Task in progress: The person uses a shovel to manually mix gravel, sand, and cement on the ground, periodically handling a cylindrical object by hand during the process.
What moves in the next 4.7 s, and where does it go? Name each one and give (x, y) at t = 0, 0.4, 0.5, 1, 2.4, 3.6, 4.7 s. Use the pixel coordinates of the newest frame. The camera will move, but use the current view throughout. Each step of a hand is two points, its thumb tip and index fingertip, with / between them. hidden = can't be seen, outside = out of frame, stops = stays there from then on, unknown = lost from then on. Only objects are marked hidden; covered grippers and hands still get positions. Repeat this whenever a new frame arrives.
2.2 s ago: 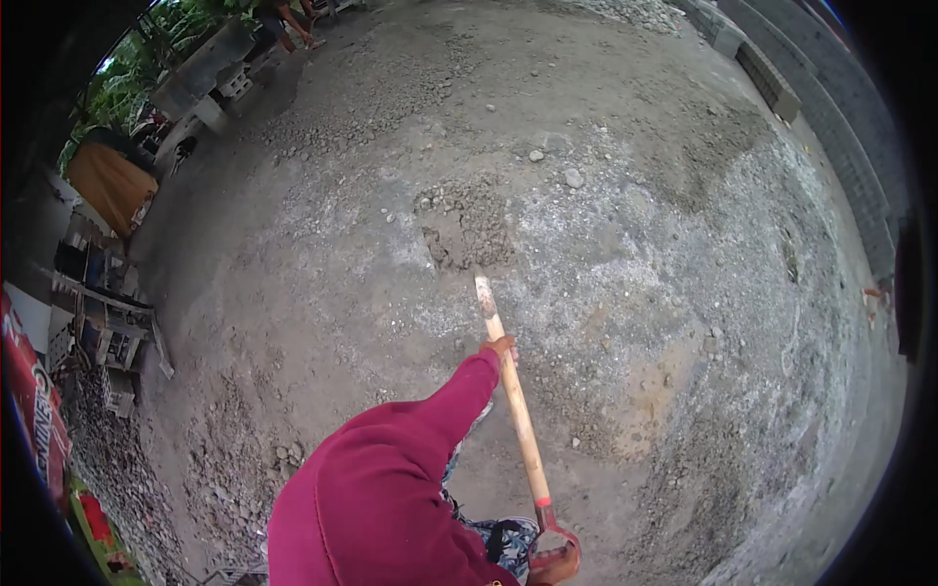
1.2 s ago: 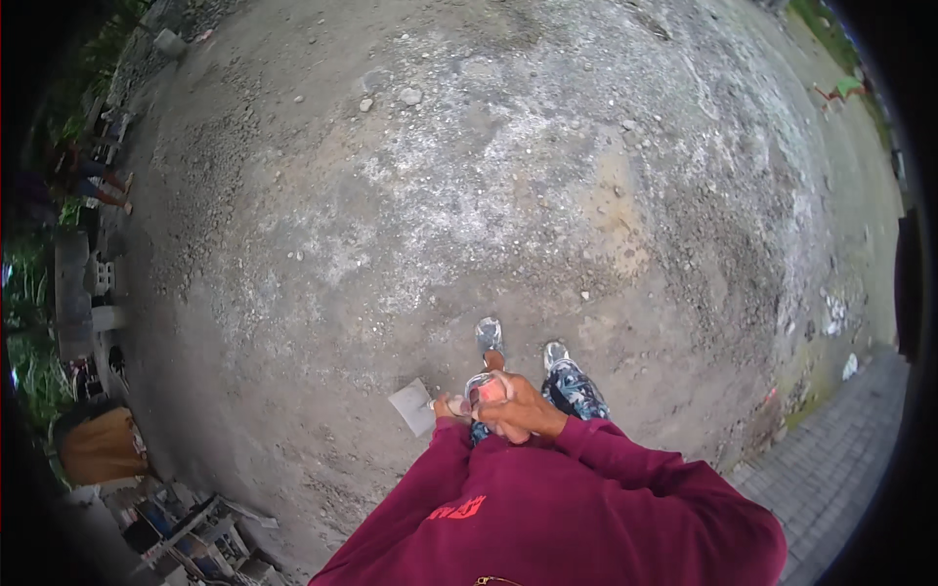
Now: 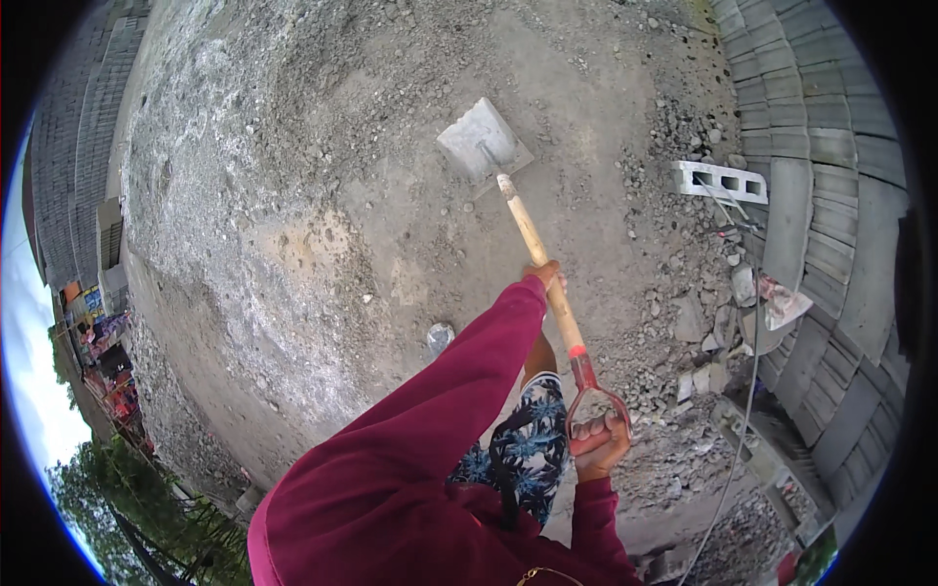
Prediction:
wooden shovel with red D-grip: (542, 264) (503, 214) (504, 202) (445, 78) (543, 266) (328, 498) (531, 259)
left hand: (559, 262)/(557, 270) (533, 242)/(533, 250) (540, 251)/(540, 258) (471, 96)/(473, 107) (522, 225)/(528, 233) (344, 473)/(352, 466) (556, 263)/(556, 273)
right hand: (616, 418)/(605, 431) (584, 360)/(580, 340) (592, 376)/(594, 352) (503, 154)/(506, 147) (694, 460)/(688, 460) (284, 515)/(280, 509) (635, 391)/(629, 397)

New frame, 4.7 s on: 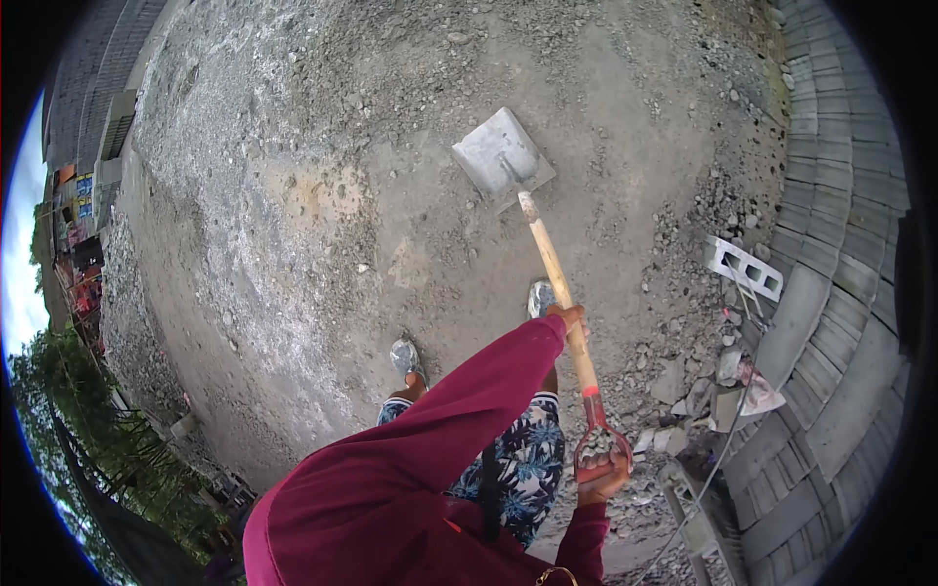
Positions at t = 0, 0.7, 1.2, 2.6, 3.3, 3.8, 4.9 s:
wooden shovel with red D-grip: (561, 293) (524, 186) (532, 116) (539, 306) (203, 498) (269, 428) (478, 256)
left hand: (581, 303)/(576, 311) (548, 212)/(545, 221) (553, 127)/(552, 144) (545, 297)/(554, 305) (205, 480)/(210, 476) (298, 388)/(307, 381) (508, 268)/(511, 278)
right hand: (620, 451)/(613, 455) (599, 335)/(602, 308) (630, 220)/(625, 221) (682, 439)/(675, 438) (191, 514)/(190, 496) (214, 474)/(211, 453) (557, 393)/(550, 403)

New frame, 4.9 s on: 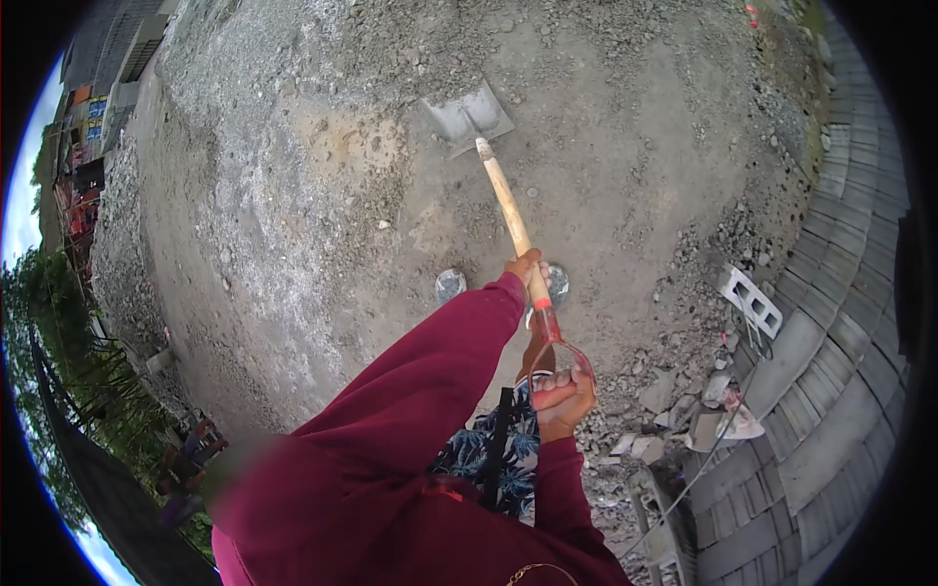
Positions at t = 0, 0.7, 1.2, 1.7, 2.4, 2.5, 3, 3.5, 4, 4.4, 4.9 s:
wooden shovel with red D-grip: (517, 234) (484, 192) (512, 154) (495, 157) (475, 264) (493, 310) (458, 363) (203, 461) (269, 466) (269, 438) (374, 365)
left hand: (540, 251)/(540, 261) (506, 212)/(507, 218) (537, 168)/(541, 179) (496, 126)/(495, 137) (473, 209)/(473, 219) (491, 250)/(492, 259) (465, 359)/(475, 364) (204, 442)/(210, 439) (292, 435)/(300, 429) (295, 399)/(306, 395) (388, 295)/(391, 297)
right hand: (580, 382)/(572, 390) (535, 328)/(534, 321) (596, 264)/(593, 265) (580, 301)/(570, 307) (562, 439)/(557, 433) (566, 485)/(561, 479) (603, 564)/(605, 558) (203, 474)/(204, 469) (231, 501)/(229, 494) (247, 504)/(249, 498) (455, 526)/(455, 525)

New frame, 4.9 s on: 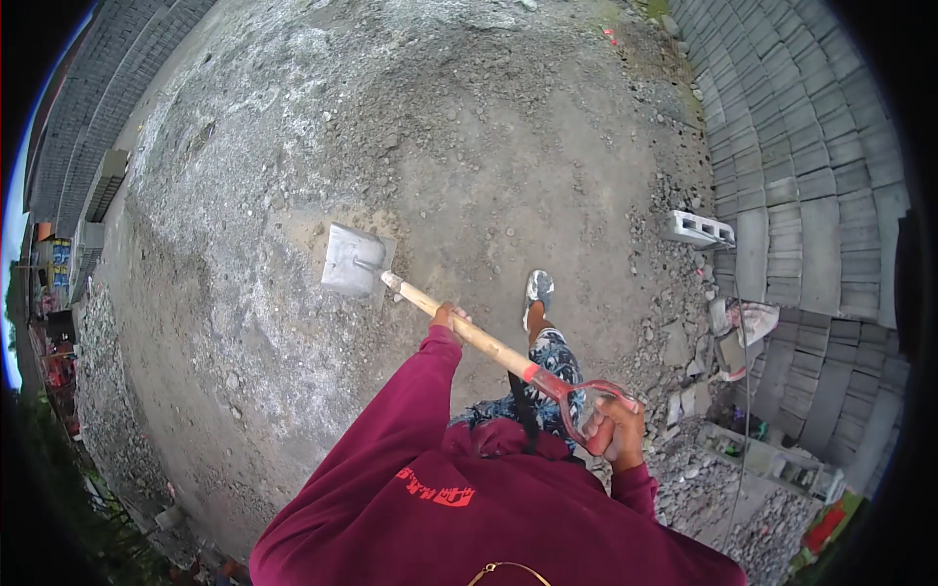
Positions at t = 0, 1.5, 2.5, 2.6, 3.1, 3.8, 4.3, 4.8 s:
wooden shovel with red D-grip: (469, 331) (599, 118) (565, 149) (566, 155) (576, 246) (241, 572) (322, 513) (256, 568)
left hand: (450, 303)/(451, 306) (614, 134)/(611, 145) (556, 124)/(555, 132) (554, 131)/(554, 139) (580, 234)/(584, 241) (242, 552)/(250, 547) (348, 489)/(349, 480) (331, 529)/(335, 517)
right hand: (604, 404)/(603, 408) (662, 161)/(660, 164) (661, 256)/(658, 257) (669, 277)/(665, 278) (740, 307)/(737, 309) (240, 573)/(237, 564) (268, 547)/(268, 541) (249, 558)/(250, 552)

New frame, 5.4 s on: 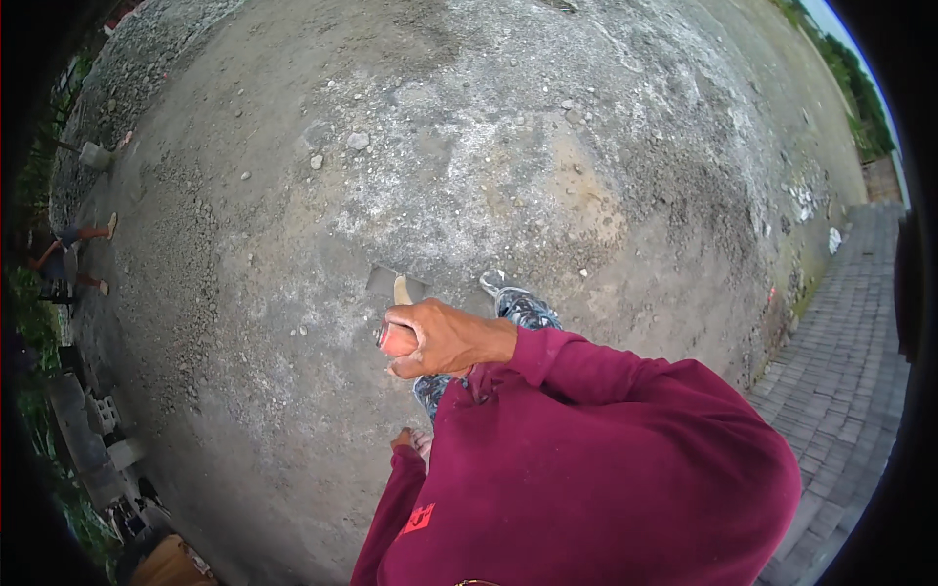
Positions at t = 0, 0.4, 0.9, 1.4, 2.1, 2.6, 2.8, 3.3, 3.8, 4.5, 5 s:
wooden shovel with red D-grip: (402, 300) (414, 268) (380, 213) (282, 258) (221, 283) (205, 383) (210, 405) (206, 360) (179, 334) (199, 372) (204, 382)
left hand: (402, 425)/(406, 428) (339, 315)/(340, 321) (326, 311)/(328, 315) (301, 266)/(302, 268) (256, 311)/(257, 313) (192, 335)/(194, 334) (167, 378)/(171, 371) (157, 390)/(162, 383) (162, 391)/(167, 384) (169, 406)/(175, 400) (168, 396)/(175, 390)
right hand: (397, 372)/(400, 342) (419, 309)/(435, 287) (398, 214)/(424, 209) (241, 284)/(272, 277) (197, 301)/(233, 291) (185, 397)/(215, 388) (199, 435)/(232, 430) (205, 358)/(235, 362) (168, 323)/(195, 322) (206, 379)/(220, 378) (201, 377)/(217, 373)

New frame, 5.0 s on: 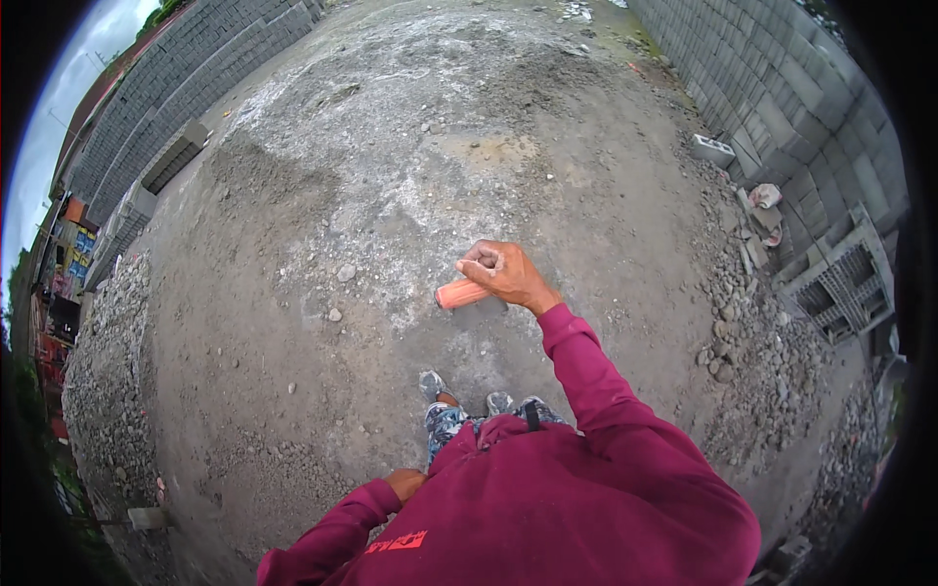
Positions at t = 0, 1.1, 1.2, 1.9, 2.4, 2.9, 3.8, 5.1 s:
wooden shovel with red D-grip: (469, 292) (382, 270) (366, 264) (321, 243) (297, 251) (271, 324) (307, 250) (326, 275)
left hand: (427, 500)/(428, 491) (382, 467)/(381, 463) (367, 452)/(368, 448) (321, 351)/(321, 362) (339, 266)/(359, 273) (278, 352)/(289, 357) (315, 254)/(323, 260) (343, 270)/(345, 285)
right hand: (466, 267)/(471, 267) (392, 234)/(397, 242) (380, 224)/(385, 233) (325, 201)/(333, 211) (205, 179)/(216, 190) (256, 245)/(264, 259) (304, 194)/(321, 197) (360, 256)/(365, 263)

